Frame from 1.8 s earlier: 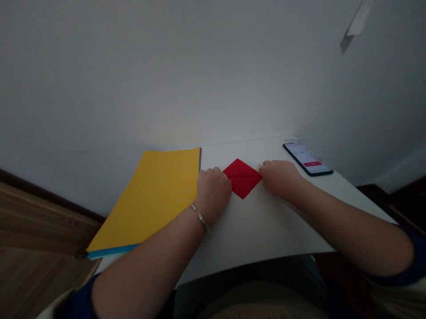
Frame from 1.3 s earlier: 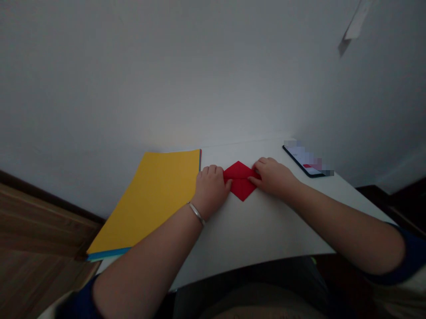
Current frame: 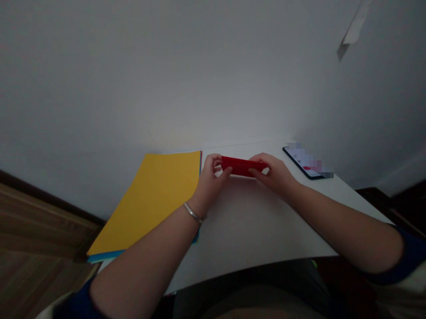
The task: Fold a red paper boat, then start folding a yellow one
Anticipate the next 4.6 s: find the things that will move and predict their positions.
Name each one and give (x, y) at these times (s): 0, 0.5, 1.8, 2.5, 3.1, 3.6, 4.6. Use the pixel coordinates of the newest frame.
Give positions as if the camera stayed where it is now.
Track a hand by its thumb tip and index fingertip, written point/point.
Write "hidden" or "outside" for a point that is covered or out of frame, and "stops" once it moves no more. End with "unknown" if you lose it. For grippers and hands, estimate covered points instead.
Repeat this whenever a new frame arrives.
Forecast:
red folded paper: (242, 167) (241, 173) (239, 175) (242, 177) (243, 176) (245, 175) (247, 175)
left hand: (230, 167)/(226, 160) (229, 177)/(235, 176) (234, 178)/(230, 186) (235, 179)/(229, 182) (233, 182)/(229, 179) (230, 179)/(228, 182) (234, 183)/(229, 184)
right hand: (250, 170)/(250, 168) (246, 182)/(241, 173) (249, 177)/(252, 182) (249, 176)/(254, 179) (252, 175)/(256, 176) (255, 173)/(260, 174) (250, 174)/(253, 173)

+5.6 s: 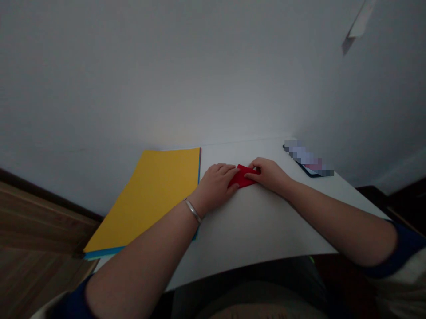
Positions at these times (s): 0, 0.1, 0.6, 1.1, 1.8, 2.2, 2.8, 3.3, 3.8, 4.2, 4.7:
right hand: (246, 174)/(248, 173) (246, 175)/(246, 173) (245, 176)/(240, 171) (248, 180)/(246, 174) (256, 178)/(260, 180) (260, 178)/(263, 179) (246, 179)/(239, 178) (246, 180)/(238, 182) (252, 179)/(248, 183) (260, 177)/(259, 183) (257, 177)/(259, 181)

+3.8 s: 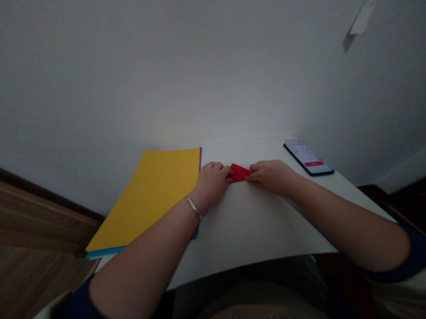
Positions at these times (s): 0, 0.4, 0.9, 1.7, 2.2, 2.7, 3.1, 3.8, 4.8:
left hand: (232, 179)/(231, 174) (225, 180)/(221, 177) (221, 179)/(221, 179) (233, 176)/(225, 177) (239, 174)/(235, 173) (232, 176)/(232, 177) (231, 175)/(231, 178) (221, 170)/(222, 173) (219, 171)/(221, 174)
right hand: (254, 179)/(250, 183) (262, 177)/(261, 182) (259, 177)/(261, 181) (247, 174)/(243, 171) (244, 173)/(242, 171) (245, 173)/(243, 173) (247, 171)/(242, 171) (251, 165)/(249, 165) (253, 163)/(253, 164)

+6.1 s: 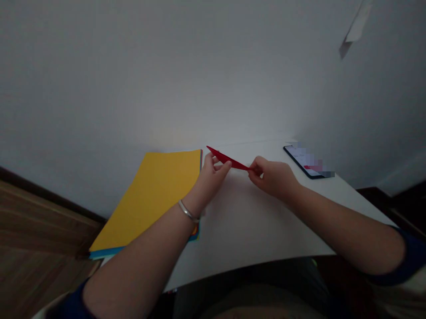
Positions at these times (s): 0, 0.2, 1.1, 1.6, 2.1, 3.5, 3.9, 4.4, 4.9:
red folded paper: (228, 160) (231, 166) (239, 174) (239, 173) (243, 174) (241, 180) (242, 183) (242, 174) (242, 172)
left hand: (229, 162)/(222, 154) (236, 167)/(229, 154) (243, 178)/(243, 158) (242, 177)/(241, 155) (239, 179)/(242, 155) (231, 179)/(238, 171) (232, 178)/(239, 171) (227, 176)/(233, 166) (237, 170)/(237, 165)
right hand: (251, 172)/(252, 170) (244, 183)/(246, 180) (240, 183)/(235, 162) (242, 181)/(233, 156) (246, 176)/(235, 158) (249, 175)/(239, 169) (251, 174)/(237, 172) (256, 169)/(242, 164) (256, 171)/(240, 167)

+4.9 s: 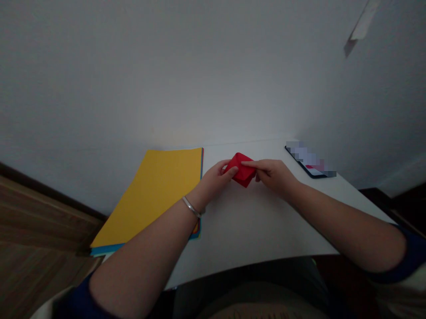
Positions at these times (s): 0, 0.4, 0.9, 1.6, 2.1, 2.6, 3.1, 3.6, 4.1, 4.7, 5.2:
red folded paper: (242, 170) (240, 170) (241, 165) (237, 174) (238, 175) (241, 178) (238, 186) (241, 178) (244, 170) (249, 164) (245, 167)
left hand: (237, 168)/(238, 163) (236, 174)/(235, 165) (237, 175)/(236, 170) (235, 173)/(231, 170) (232, 171)/(227, 178) (232, 169)/(230, 180) (234, 169)/(230, 180) (237, 170)/(235, 180) (238, 173)/(238, 182) (243, 177)/(241, 184) (239, 179)/(236, 187)
right hand: (256, 170)/(240, 165) (251, 173)/(239, 166) (244, 178)/(242, 178) (245, 180)/(243, 182) (248, 177)/(245, 180) (247, 175)/(246, 179) (244, 180)/(241, 185) (247, 169)/(254, 179) (246, 171)/(250, 173) (243, 180)/(247, 183) (251, 183)/(256, 185)

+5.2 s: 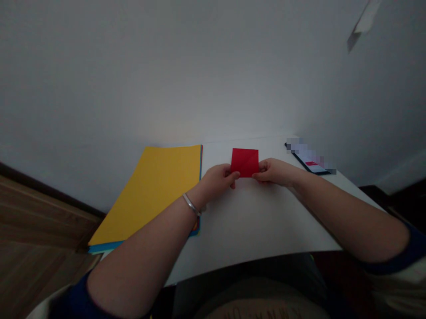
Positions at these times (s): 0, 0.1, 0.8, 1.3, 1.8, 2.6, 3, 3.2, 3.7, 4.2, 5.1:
red folded paper: (245, 163) (245, 163) (242, 158) (240, 161) (235, 159) (240, 165) (240, 166) (240, 168) (243, 165) (243, 167) (241, 173)
left hand: (239, 174)/(236, 182) (238, 175)/(235, 183) (239, 170)/(239, 173) (238, 169)/(235, 177) (233, 161)/(234, 159) (241, 172)/(238, 172) (240, 172)/(240, 169) (236, 162)/(238, 161) (245, 167)/(244, 166) (241, 165)/(241, 165) (229, 159)/(230, 159)
right hand: (251, 179)/(256, 181) (252, 179)/(257, 181) (243, 174)/(246, 175) (252, 162)/(260, 164) (245, 171)/(249, 177) (246, 165)/(253, 170) (248, 163)/(247, 163) (247, 164)/(245, 165) (246, 167)/(246, 168) (247, 165)/(247, 167) (250, 160)/(251, 161)

